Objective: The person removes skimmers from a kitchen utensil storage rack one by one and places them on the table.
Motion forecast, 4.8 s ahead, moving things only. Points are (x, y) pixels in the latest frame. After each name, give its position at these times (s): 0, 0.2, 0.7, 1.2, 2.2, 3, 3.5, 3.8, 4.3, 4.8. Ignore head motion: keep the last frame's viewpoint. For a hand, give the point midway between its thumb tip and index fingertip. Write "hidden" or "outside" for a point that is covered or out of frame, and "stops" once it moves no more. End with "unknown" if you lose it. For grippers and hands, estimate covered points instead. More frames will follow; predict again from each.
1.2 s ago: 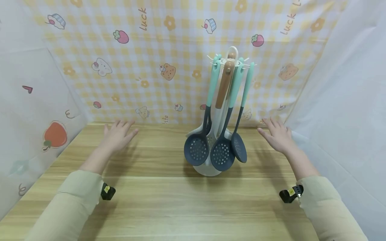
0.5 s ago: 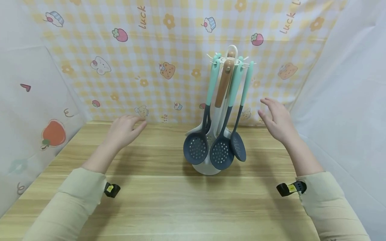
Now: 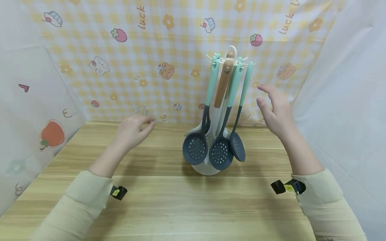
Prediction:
dark skimmer with mint handle: (200, 133) (200, 133) (200, 133) (200, 133) (200, 133) (201, 133) (201, 134) (199, 135) (197, 136) (193, 137)
left hand: (152, 121) (155, 120) (169, 122) (180, 123) (196, 122) (201, 125) (201, 125) (201, 125) (200, 126) (195, 126)
right hand: (257, 91) (258, 82) (254, 62) (247, 51) (238, 60) (238, 63) stops

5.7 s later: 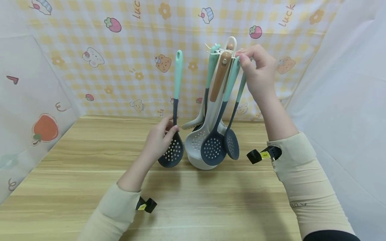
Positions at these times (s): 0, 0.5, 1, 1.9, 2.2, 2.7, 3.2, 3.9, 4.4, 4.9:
dark skimmer with mint handle: (175, 133) (169, 138) (166, 143) (166, 152) (165, 155) (167, 158) (168, 161) stops
left hand: (176, 122) (168, 129) (164, 135) (163, 146) (163, 149) (165, 153) (166, 157) (167, 160) (167, 161) (165, 163)

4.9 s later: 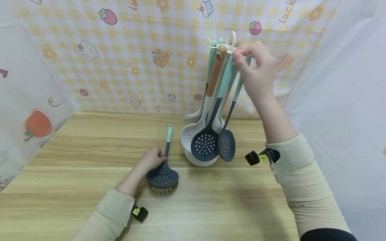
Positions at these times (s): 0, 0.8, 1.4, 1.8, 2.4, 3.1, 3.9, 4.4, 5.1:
left hand: (163, 161) (163, 160) (163, 161) (163, 162) (163, 162) (164, 162) (164, 162) (165, 148) (180, 125)

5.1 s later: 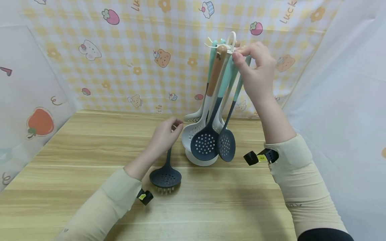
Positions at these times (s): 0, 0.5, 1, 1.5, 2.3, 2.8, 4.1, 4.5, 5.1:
white skimmer with wooden handle: (206, 106) (206, 106) (206, 106) (208, 106) (208, 108) (206, 109) (201, 113) (201, 110) (184, 111)
left hand: (181, 124) (194, 112) (200, 110) (202, 111) (205, 115) (203, 116) (198, 117) (197, 118) (183, 117)

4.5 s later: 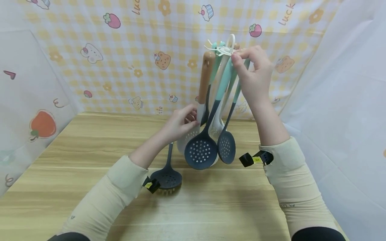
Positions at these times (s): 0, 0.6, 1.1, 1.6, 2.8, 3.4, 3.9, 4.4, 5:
white skimmer with wooden handle: (200, 111) (184, 112) (174, 113) (164, 117) (147, 135) (145, 144) (148, 148) (149, 151) (148, 154)
left hand: (197, 119) (183, 118) (173, 118) (163, 119) (144, 133) (142, 142) (145, 146) (147, 150) (147, 153)

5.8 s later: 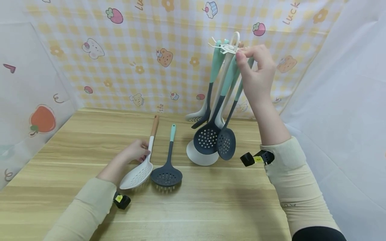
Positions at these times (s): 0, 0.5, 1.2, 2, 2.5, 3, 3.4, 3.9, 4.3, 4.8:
left hand: (147, 152) (146, 151) (146, 153) (146, 153) (145, 148) (141, 135) (142, 124) (156, 118) (166, 116) (179, 112)

